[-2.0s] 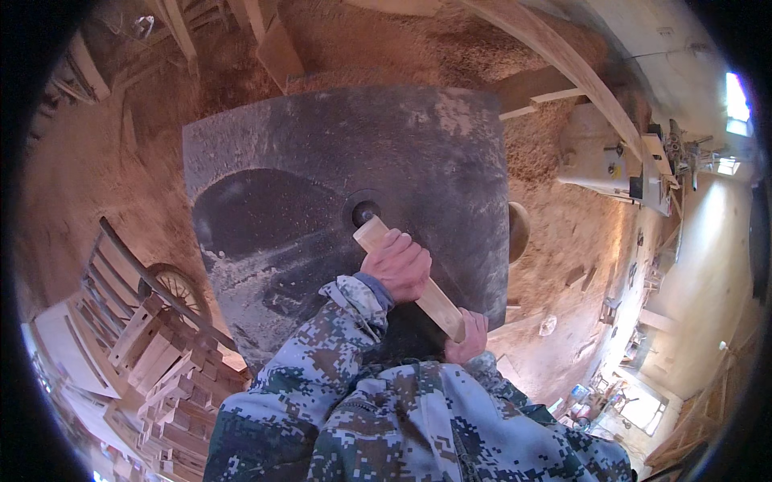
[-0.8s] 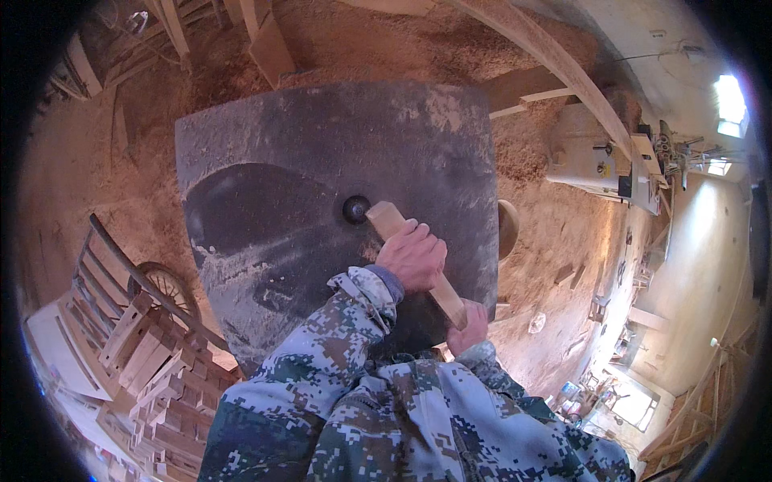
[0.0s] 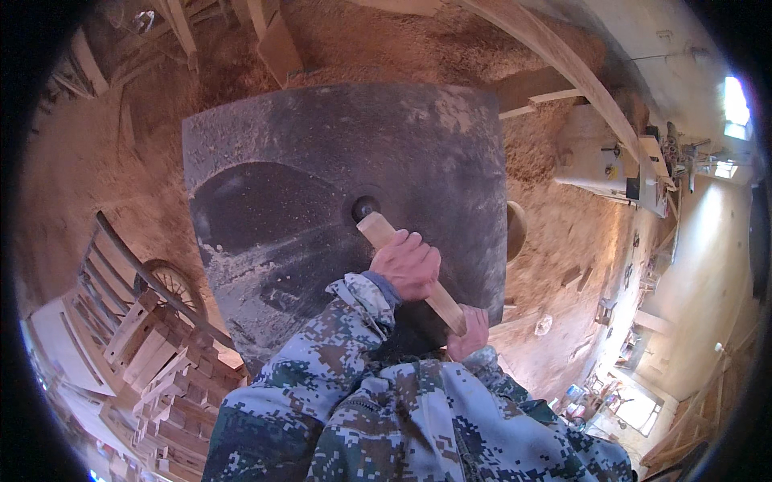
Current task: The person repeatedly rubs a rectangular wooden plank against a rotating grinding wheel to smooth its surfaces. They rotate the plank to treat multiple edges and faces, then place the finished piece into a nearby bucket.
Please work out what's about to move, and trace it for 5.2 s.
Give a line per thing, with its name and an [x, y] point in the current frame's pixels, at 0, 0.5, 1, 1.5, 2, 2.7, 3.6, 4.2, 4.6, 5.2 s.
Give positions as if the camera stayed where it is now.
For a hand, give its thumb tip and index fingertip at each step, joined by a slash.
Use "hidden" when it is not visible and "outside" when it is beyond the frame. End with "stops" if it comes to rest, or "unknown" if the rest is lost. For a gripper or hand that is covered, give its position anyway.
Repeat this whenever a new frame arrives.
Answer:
slotted wooden plank: [415, 274] [451, 265] [428, 271] [432, 261] [420, 263] [406, 296] [421, 308] [412, 303] [410, 299] [419, 292]
left hand: [430, 265]/[425, 266] [473, 273]/[472, 263] [445, 283]/[452, 272] [446, 251]/[445, 242] [436, 248]/[433, 247] [378, 292]/[388, 285] [337, 283]/[313, 260] [328, 255]/[309, 230] [336, 239]/[316, 210] [345, 226]/[318, 196]
right hand: [454, 330]/[460, 305] [468, 330]/[477, 304] [457, 331]/[466, 302] [458, 318]/[471, 288] [453, 322]/[463, 290] [468, 332]/[481, 305] [480, 347]/[489, 320] [471, 353]/[477, 330] [462, 364]/[471, 336] [469, 360]/[481, 334]

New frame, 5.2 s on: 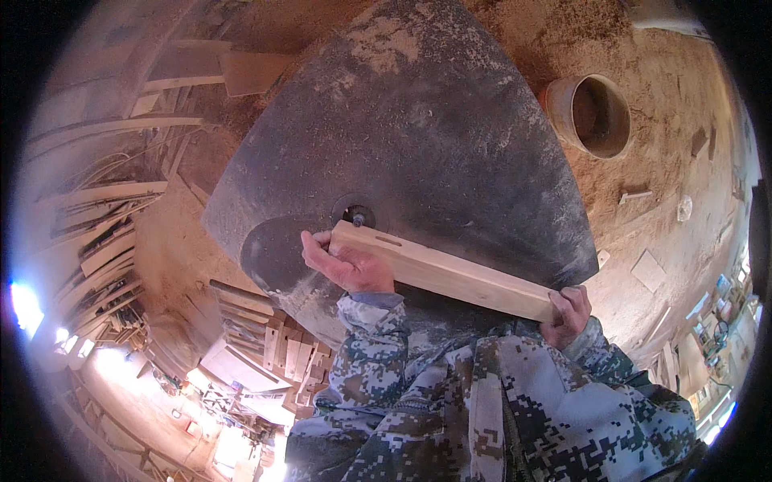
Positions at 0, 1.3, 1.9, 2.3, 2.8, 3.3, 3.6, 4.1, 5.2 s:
slotted wooden plank: [444, 274] [425, 268] [421, 264] [421, 265] [411, 270] [420, 274] [425, 269] [428, 283] [452, 280]
left hand: [332, 248]/[301, 233] [314, 235]/[274, 244] [311, 237]/[270, 242] [311, 236]/[271, 242] [302, 260]/[283, 248] [312, 259]/[300, 245] [315, 245]/[304, 233] [320, 268]/[305, 259] [354, 244]/[323, 227]
right hand: [548, 321]/[552, 294] [546, 302]/[542, 269] [542, 297]/[542, 264] [541, 298]/[541, 263] [529, 300]/[538, 267] [535, 293]/[534, 278] [538, 294]/[537, 279] [533, 301]/[536, 276] [536, 335]/[551, 312]

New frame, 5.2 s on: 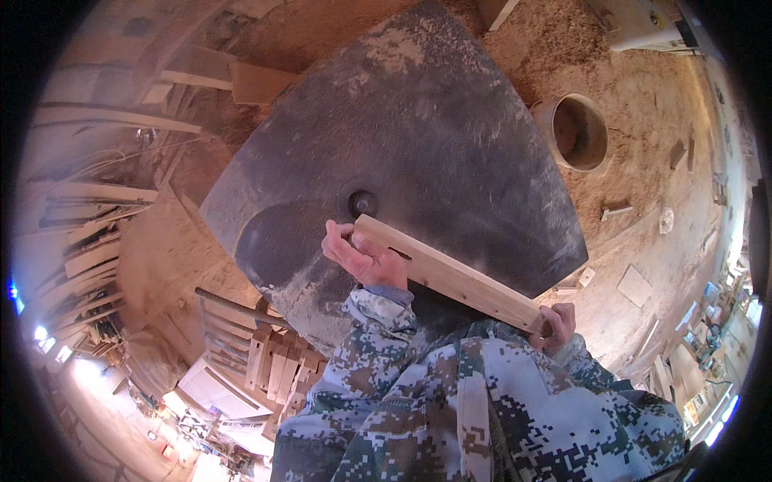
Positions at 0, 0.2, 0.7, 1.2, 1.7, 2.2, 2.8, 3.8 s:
slotted wooden plank: [449, 276] [448, 274] [435, 259] [399, 241] [355, 249] [323, 285] [452, 266] [468, 280]
left hand: [358, 237]/[329, 220] [356, 236]/[328, 217] [320, 226]/[287, 214] [262, 211]/[243, 216] [232, 254]/[218, 272] [239, 315]/[244, 323] [351, 253]/[326, 254] [363, 249]/[340, 235]
right hand: [530, 335]/[543, 310] [533, 335]/[543, 310] [532, 308]/[541, 281] [532, 249]/[532, 225] [461, 220]/[448, 187] [368, 257]/[344, 239] [557, 286]/[549, 258] [561, 327]/[561, 297]

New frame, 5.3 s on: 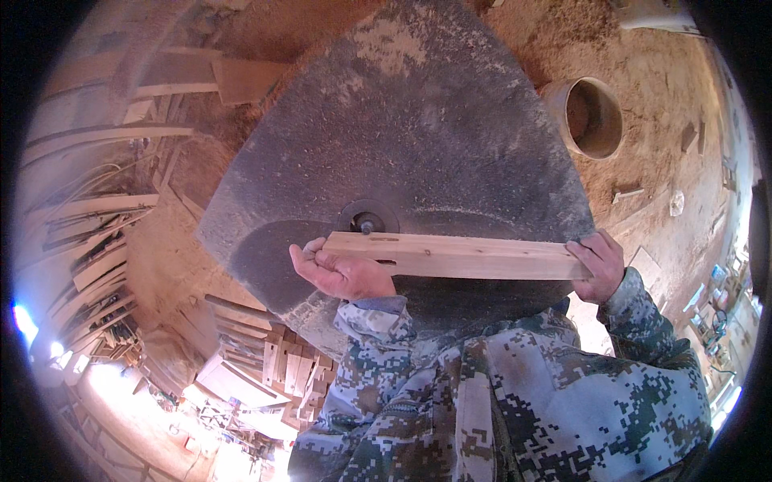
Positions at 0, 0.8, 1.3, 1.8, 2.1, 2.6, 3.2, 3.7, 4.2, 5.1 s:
slotted wooden plank: [456, 257] [446, 259] [437, 260] [440, 261] [435, 260] [396, 280] [382, 295] [381, 306] stops
left hand: [318, 258]/[291, 247] [315, 237]/[281, 246] [308, 240]/[276, 248] [294, 246]/[263, 255] [279, 257]/[252, 260] [252, 289]/[236, 302] [250, 314]/[248, 314] [277, 334]/[268, 335] [283, 346]/[276, 342] [298, 339]/[288, 337]
right hand: [578, 274]/[572, 246] [569, 278]/[561, 247] [566, 279]/[558, 248] [584, 248]/[579, 228] [575, 244]/[567, 216] [519, 249]/[506, 223] [477, 263]/[457, 244] [457, 264]/[433, 255] [452, 264]/[423, 258] [466, 260]/[449, 248]

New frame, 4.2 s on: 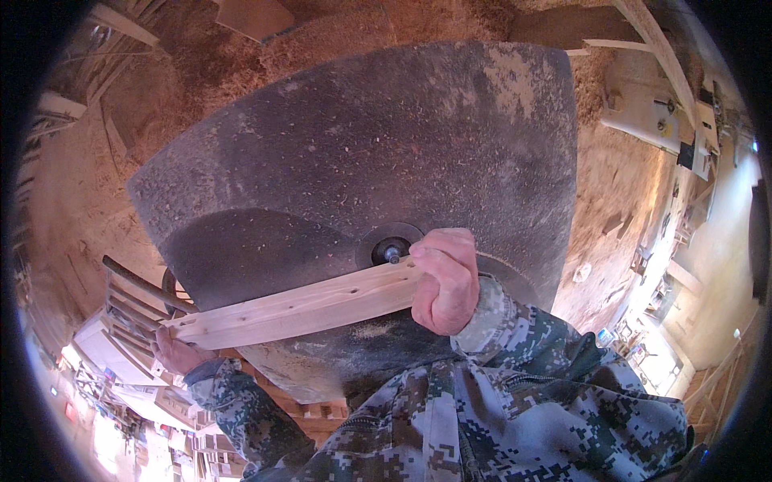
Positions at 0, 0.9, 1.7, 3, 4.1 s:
slotted wooden plank: [302, 310] [304, 310] [311, 271] [332, 267] [390, 259]
left hand: [168, 327]/[161, 321] [187, 323]/[176, 318] [200, 263]/[211, 239] [218, 301]/[248, 250] [265, 287]/[275, 234]
right hand: [421, 269]/[414, 254] [430, 269]/[430, 250] [443, 323]/[427, 292] [455, 299]/[462, 262] [480, 317]/[468, 288]

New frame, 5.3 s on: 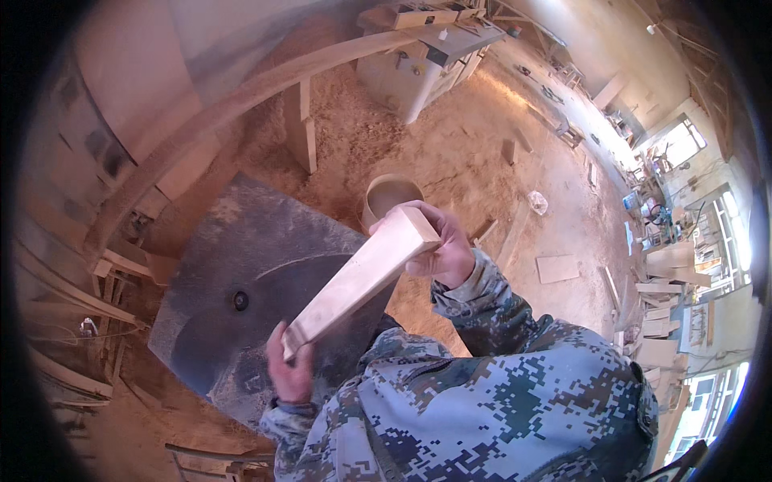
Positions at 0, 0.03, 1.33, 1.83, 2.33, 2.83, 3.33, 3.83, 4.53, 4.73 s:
slotted wooden plank: [356, 280] [357, 275] [257, 261] [273, 285] [351, 248] [355, 226] [355, 188] [355, 188] hidden hidden
left hand: [306, 351]/[281, 329] [312, 344]/[288, 320] [234, 264]/[252, 246] [282, 267]/[280, 262] [304, 362]/[294, 343] [330, 402]/[321, 385] [311, 302]/[304, 288] outside outside outside
right hand: [407, 273]/[386, 213] [398, 271]/[382, 213] [345, 356]/[328, 319] [343, 362]/[344, 336] [386, 301]/[393, 289] [414, 265]/[417, 252] [369, 262]/[366, 244] [314, 430]/[305, 433] outside outside

